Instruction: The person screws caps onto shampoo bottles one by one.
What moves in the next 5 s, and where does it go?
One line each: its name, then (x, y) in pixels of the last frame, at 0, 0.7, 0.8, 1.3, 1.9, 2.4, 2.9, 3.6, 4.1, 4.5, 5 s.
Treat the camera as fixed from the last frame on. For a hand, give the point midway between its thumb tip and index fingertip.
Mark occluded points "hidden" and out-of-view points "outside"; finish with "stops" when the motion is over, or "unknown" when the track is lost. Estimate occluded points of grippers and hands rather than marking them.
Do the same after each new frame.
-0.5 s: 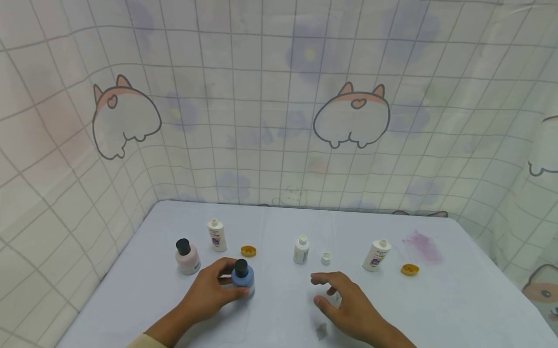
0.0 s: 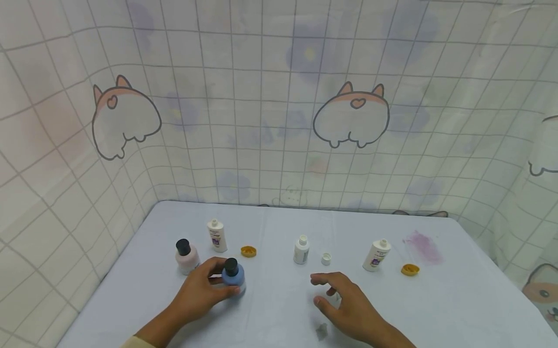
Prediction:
blue bottle with black cap: (234, 276) (221, 276) (219, 276) (209, 275) (199, 274) (191, 275) (184, 277) (178, 277) stops
left hand: (237, 272) (225, 272) (223, 272) (213, 271) (204, 270) (196, 269) (189, 271) (183, 272) (184, 273) (179, 269) (176, 256)

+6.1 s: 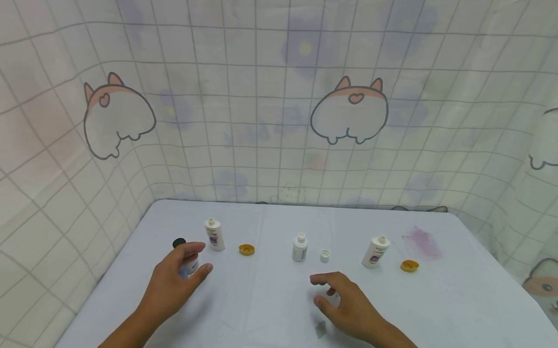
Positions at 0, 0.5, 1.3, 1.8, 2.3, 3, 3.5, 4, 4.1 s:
left hand: (210, 252) (220, 250) (216, 242) (217, 237) stops
right hand: (311, 285) (310, 285) (292, 280) (279, 273) (269, 265) (262, 255) (257, 251) (253, 247) (253, 247)

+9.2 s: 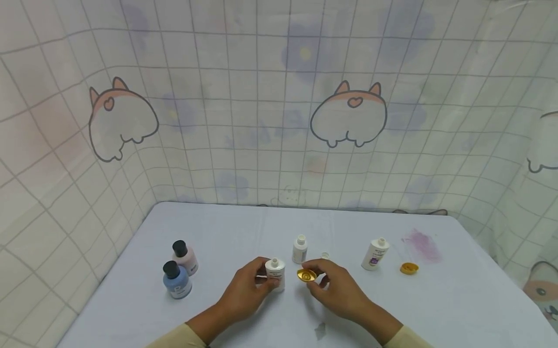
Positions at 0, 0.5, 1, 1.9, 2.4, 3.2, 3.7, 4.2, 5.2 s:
white shampoo bottle: (276, 275) (282, 280) stops
gold oval cap: (306, 276) (310, 276) (311, 277) (308, 275) (307, 272) (301, 267) (295, 264) (291, 265) (287, 270)
left hand: (278, 270) (284, 274) (287, 278) stops
right hand: (303, 271) (307, 272) (308, 273) (305, 272) (304, 269) (297, 262) (293, 262) (286, 264) (283, 268)

